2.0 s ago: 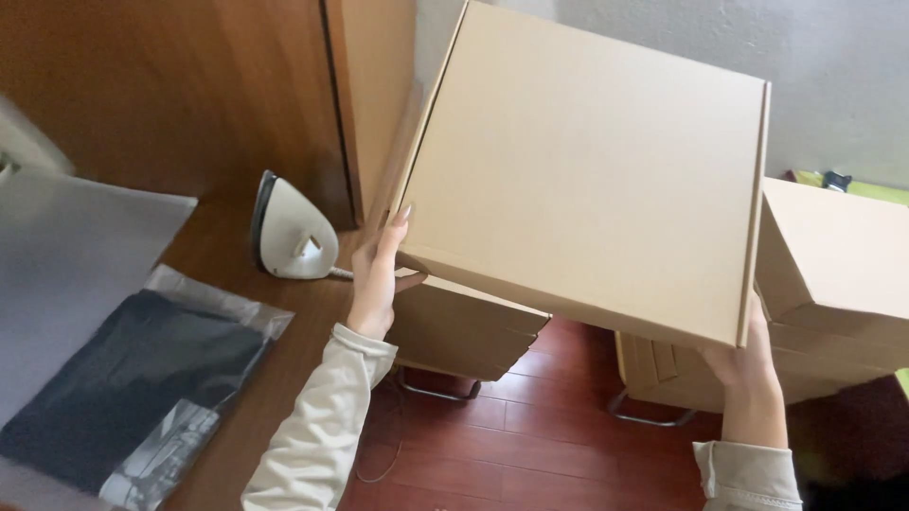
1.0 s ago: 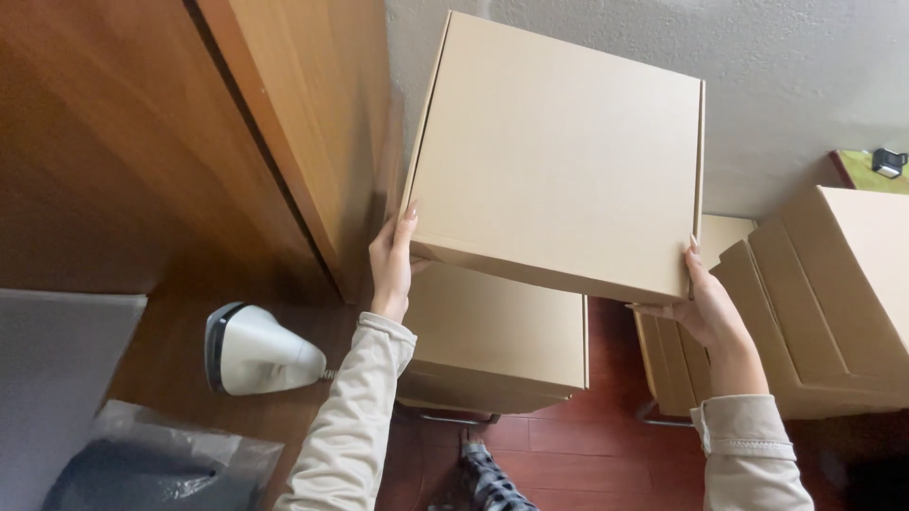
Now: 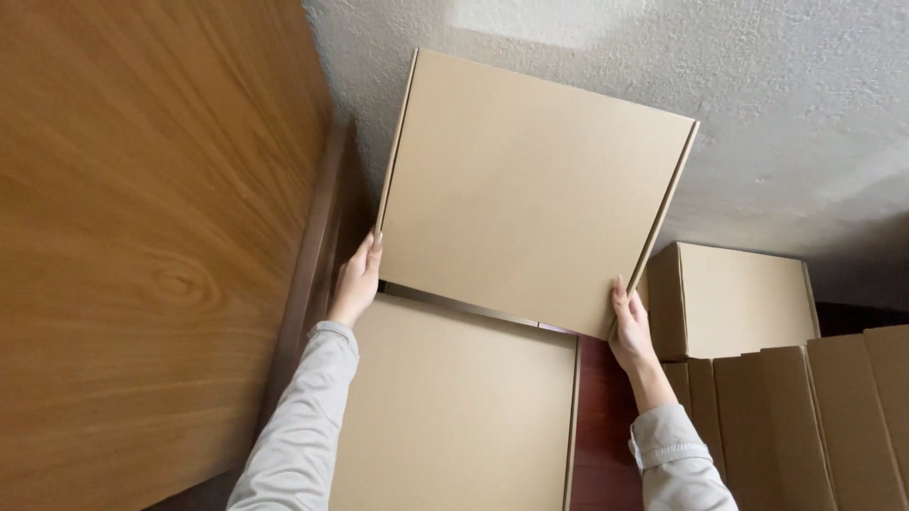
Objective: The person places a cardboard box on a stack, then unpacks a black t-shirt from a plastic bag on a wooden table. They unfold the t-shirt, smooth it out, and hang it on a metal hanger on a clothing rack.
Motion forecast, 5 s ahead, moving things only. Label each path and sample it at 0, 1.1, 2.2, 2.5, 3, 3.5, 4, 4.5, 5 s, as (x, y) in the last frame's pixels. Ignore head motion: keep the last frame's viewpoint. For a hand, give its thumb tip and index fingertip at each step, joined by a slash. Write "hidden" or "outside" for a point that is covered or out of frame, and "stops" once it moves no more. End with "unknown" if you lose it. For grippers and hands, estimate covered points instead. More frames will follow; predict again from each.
flat brown cardboard box: (528, 192) (481, 247) (476, 251) (475, 251) (452, 251) stops
left hand: (381, 236)/(375, 229) (389, 262)/(377, 244) (385, 267)/(379, 256) (386, 267)/(381, 254) (378, 250)/(378, 235) (360, 232)/(368, 213) (264, 345)/(286, 295) outside unknown
right hand: (619, 282)/(612, 272) (555, 300)/(558, 301) (544, 302)/(547, 302) (544, 301)/(550, 303) (589, 285)/(585, 276) (635, 261)/(612, 258) (607, 260)/(599, 324) (287, 450)/(300, 492) outside

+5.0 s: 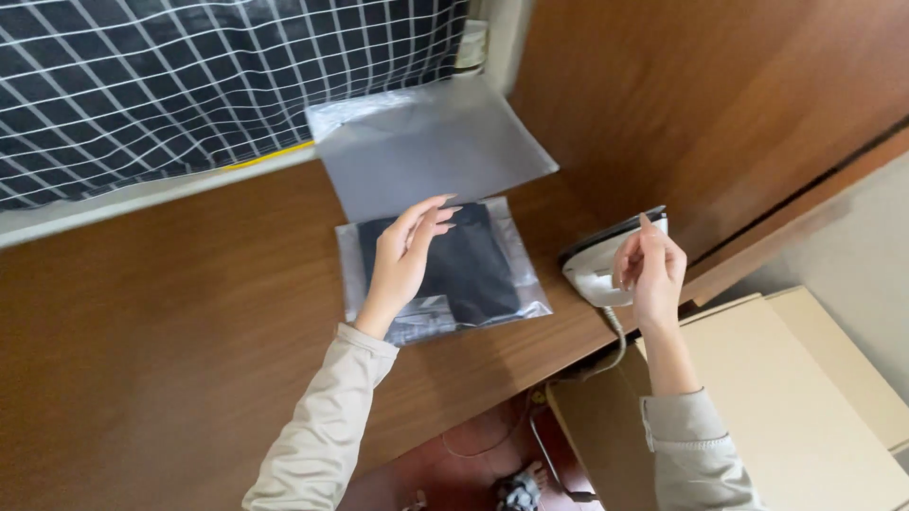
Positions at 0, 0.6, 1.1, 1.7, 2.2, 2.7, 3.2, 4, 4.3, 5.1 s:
clear plastic zip bag: (443, 270) (443, 270) (441, 274) (410, 289) (319, 308) (273, 284) (229, 285) (188, 306) (163, 306) (162, 320)
folded black printed t-shirt: (446, 267) (446, 267) (441, 274) (408, 288) (316, 307) (265, 283) (225, 281) (179, 298) (159, 302) (163, 316)
left hand: (435, 211)/(448, 196) (333, 281)/(329, 272) (358, 279)/(338, 290) (319, 293)/(315, 295) (215, 324)/(216, 323) (165, 275)/(166, 276) (121, 262)/(122, 256) (85, 418)/(99, 428) (152, 395)/(181, 408) (84, 406)/(82, 405)
right hand: (649, 227)/(628, 259) (527, 239)/(525, 245) (516, 233)/(531, 227) (484, 250)/(491, 255) (392, 256)/(402, 261) (353, 253)/(362, 257) (275, 295)/(299, 303) (149, 413)/(155, 413) (183, 359)/(178, 359) (259, 246)/(262, 236)

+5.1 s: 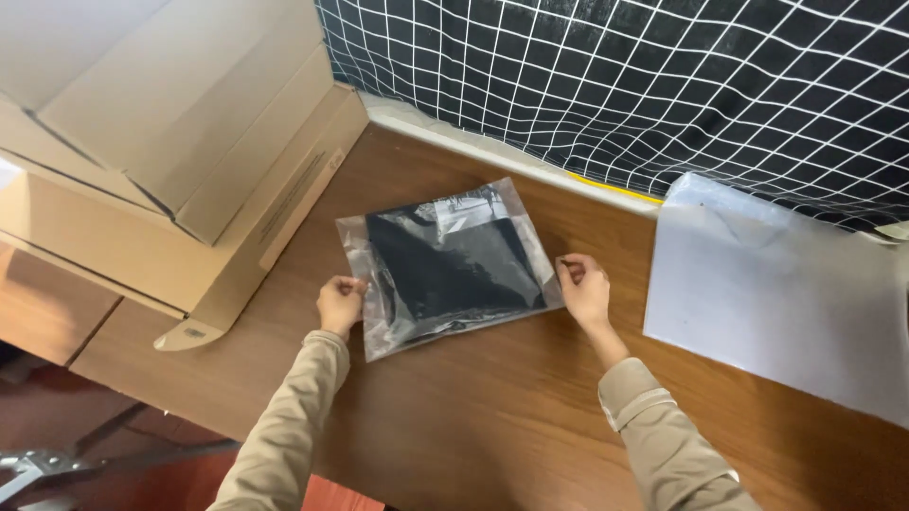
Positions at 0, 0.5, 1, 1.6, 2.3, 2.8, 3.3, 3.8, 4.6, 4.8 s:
clear plastic zip bag: (449, 267) (450, 257) (507, 251) (531, 233) (534, 233) (540, 225) (541, 232) (539, 278) (532, 306) (533, 305)
folded black printed t-shirt: (452, 265) (452, 256) (510, 250) (533, 232) (535, 231) (541, 223) (551, 203) (542, 231) (540, 239) (540, 239)
left hand: (361, 286)/(359, 284) (361, 256)/(358, 255) (426, 224)/(422, 222) (442, 213)/(436, 201) (444, 273)/(447, 245) (447, 239)/(455, 242) (458, 191)/(458, 195) (454, 257)/(446, 260) (419, 371)/(418, 365) (411, 386)/(410, 378)
right hand: (560, 267)/(566, 260) (540, 271)/(544, 276) (595, 293)/(595, 297) (618, 293)/(627, 288) (592, 325)/(608, 300) (616, 300)/(611, 298) (655, 249)/(638, 260) (619, 312)/(612, 309) (608, 429)/(594, 420) (621, 413)/(607, 413)

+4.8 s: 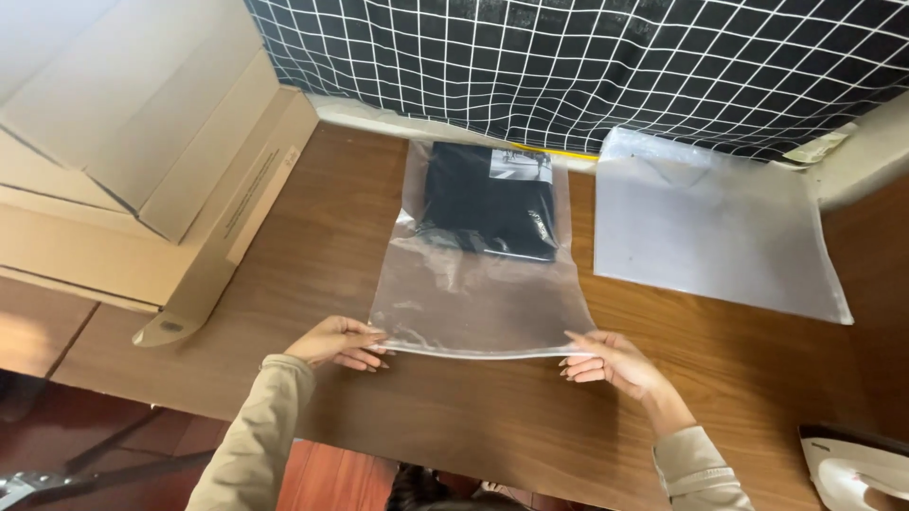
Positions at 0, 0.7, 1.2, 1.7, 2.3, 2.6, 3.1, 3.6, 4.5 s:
left hand: (383, 337)/(384, 336) (373, 343)/(374, 364) (372, 346)/(383, 354) (371, 339)/(383, 351) (367, 337)/(371, 351) (363, 336)/(368, 346) (353, 336)/(358, 349) (363, 349)/(367, 365) (459, 330)/(453, 326)
right hand: (578, 337)/(567, 342) (463, 348)/(451, 351) (370, 345)/(379, 366) (376, 339)/(384, 358) (433, 339)/(441, 358) (468, 341)/(475, 359) (533, 355)/(539, 373) (583, 357)/(566, 374) (558, 348)/(550, 375)

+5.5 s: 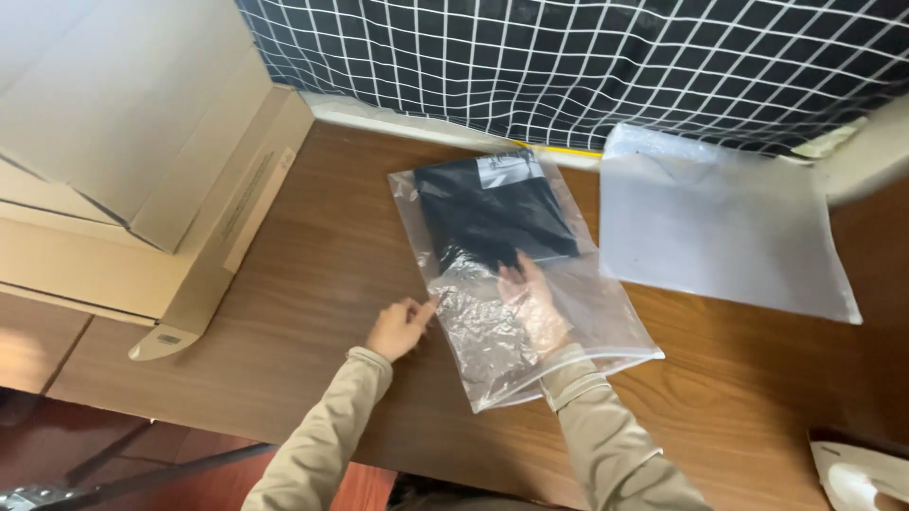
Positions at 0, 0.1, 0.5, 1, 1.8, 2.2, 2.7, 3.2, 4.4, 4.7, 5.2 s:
clear plastic zip bag: (514, 277) (515, 276) (512, 271) (515, 275) (533, 311) (532, 309) (490, 274) (469, 271) (472, 261) (472, 259) (460, 261)
folded black printed t-shirt: (493, 213) (492, 210) (488, 203) (489, 205) (518, 255) (518, 240) (529, 264) (581, 304) (697, 386) stops
left hand: (434, 306)/(426, 318) (444, 307)/(438, 323) (449, 311)/(448, 316) (414, 261)/(415, 262) (427, 207)/(421, 204) (440, 202)/(431, 209) (382, 192)/(381, 195) (356, 192)/(356, 197) (442, 249)/(432, 219) (500, 361)/(482, 299) (453, 358)/(442, 287)
right hand: (518, 256)/(514, 257) (522, 247)/(518, 252) (529, 218)/(517, 240) (511, 225)/(530, 247) (572, 247)/(564, 264) (561, 243)/(554, 258) (580, 270)/(570, 269) (636, 307)/(640, 310) (718, 335)/(735, 319) (628, 306)/(632, 288) (594, 303)/(610, 277)

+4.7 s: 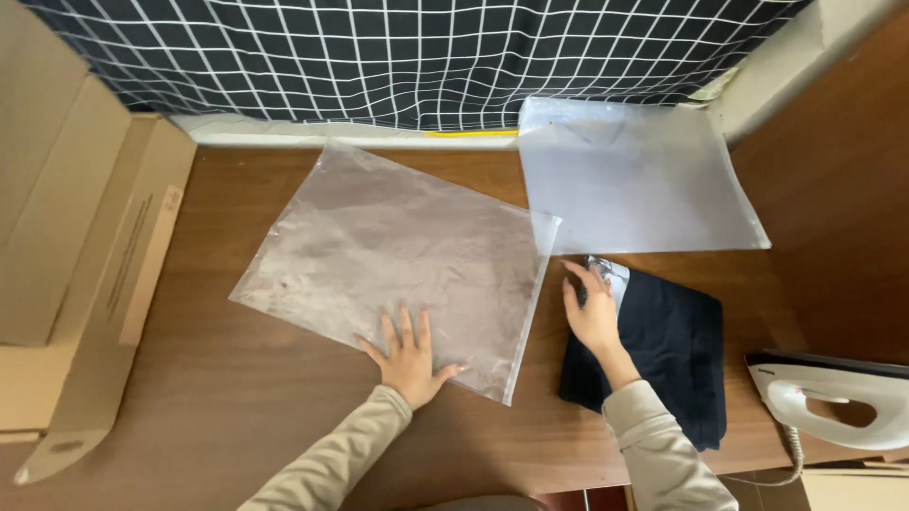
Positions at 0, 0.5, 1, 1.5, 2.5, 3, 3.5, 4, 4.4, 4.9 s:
clear plastic zip bag: (405, 270) (393, 274) (361, 269) (325, 268) (313, 270) (305, 269) (307, 270) (315, 269) (344, 261) (367, 255)
left hand: (455, 368)/(424, 310) (407, 377)/(380, 306) (314, 347)/(293, 309) (407, 348)/(417, 361) (431, 337)/(442, 356) (434, 338)/(445, 359) (431, 340)/(442, 354) (404, 345)/(415, 358) (356, 359)/(363, 375) (330, 370)/(336, 387)
right hand: (568, 283)/(569, 264) (536, 285)/(546, 256) (508, 301)/(513, 297) (455, 315)/(455, 328) (437, 337)/(445, 355) (441, 336)/(441, 356) (439, 335)/(441, 354) (446, 331)/(450, 351) (478, 322)/(481, 341) (507, 316)/(511, 337)

